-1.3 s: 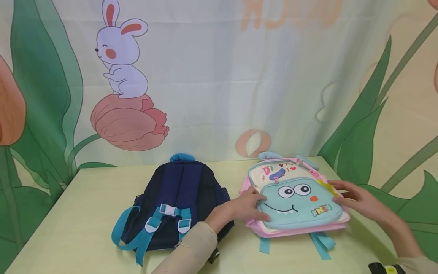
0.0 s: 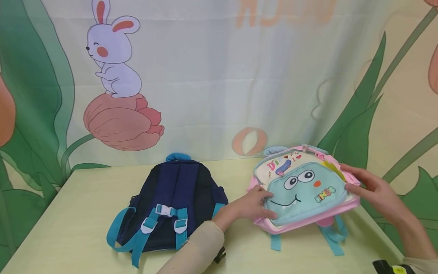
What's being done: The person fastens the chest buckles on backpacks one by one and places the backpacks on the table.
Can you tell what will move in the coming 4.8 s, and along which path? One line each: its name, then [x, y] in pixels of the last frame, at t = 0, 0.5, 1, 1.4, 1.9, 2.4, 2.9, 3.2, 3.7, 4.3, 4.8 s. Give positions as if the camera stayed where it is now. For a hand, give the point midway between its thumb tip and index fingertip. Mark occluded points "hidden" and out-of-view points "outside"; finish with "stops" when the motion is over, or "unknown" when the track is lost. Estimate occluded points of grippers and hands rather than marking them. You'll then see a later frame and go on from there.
pink and teal cartoon backpack: [303, 190] [310, 187] [315, 185] [320, 182] [320, 180] [316, 177] [309, 176] [307, 174] [307, 174] [304, 174] [299, 175]
left hand: [270, 200] [276, 200] [282, 200] [288, 199] [291, 199] [291, 198] [281, 196] [282, 196] [290, 198] [276, 180] [264, 165]
right hand: [335, 173] [338, 168] [341, 163] [344, 159] [338, 155] [325, 150] [314, 149] [309, 148] [302, 148] [291, 148] [286, 148]

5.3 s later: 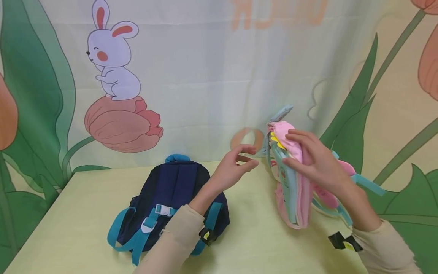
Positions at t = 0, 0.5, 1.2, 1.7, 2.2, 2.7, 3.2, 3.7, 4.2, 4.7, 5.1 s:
pink and teal cartoon backpack: [293, 174] [286, 176] [272, 181] [272, 186] [273, 188] [269, 190] [272, 190] [276, 193] stops
left hand: [254, 153] [253, 152] [244, 154] [239, 161] [234, 167] [228, 177] [232, 186] [235, 193] [252, 185] [268, 184] [277, 182]
right hand: [280, 148] [270, 152] [250, 167] [245, 178] [251, 179] [275, 173] [284, 175] [290, 177] stops

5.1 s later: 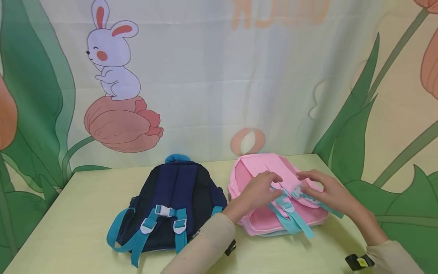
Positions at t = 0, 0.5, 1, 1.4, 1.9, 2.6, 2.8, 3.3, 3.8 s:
left hand: [278, 182] [281, 188] [281, 190] [277, 191] [275, 192] [272, 193] [272, 193] [271, 189] [267, 190]
right hand: [293, 179] [293, 183] [292, 188] [290, 191] [286, 192] [282, 191] [281, 191] [280, 190] [275, 190]

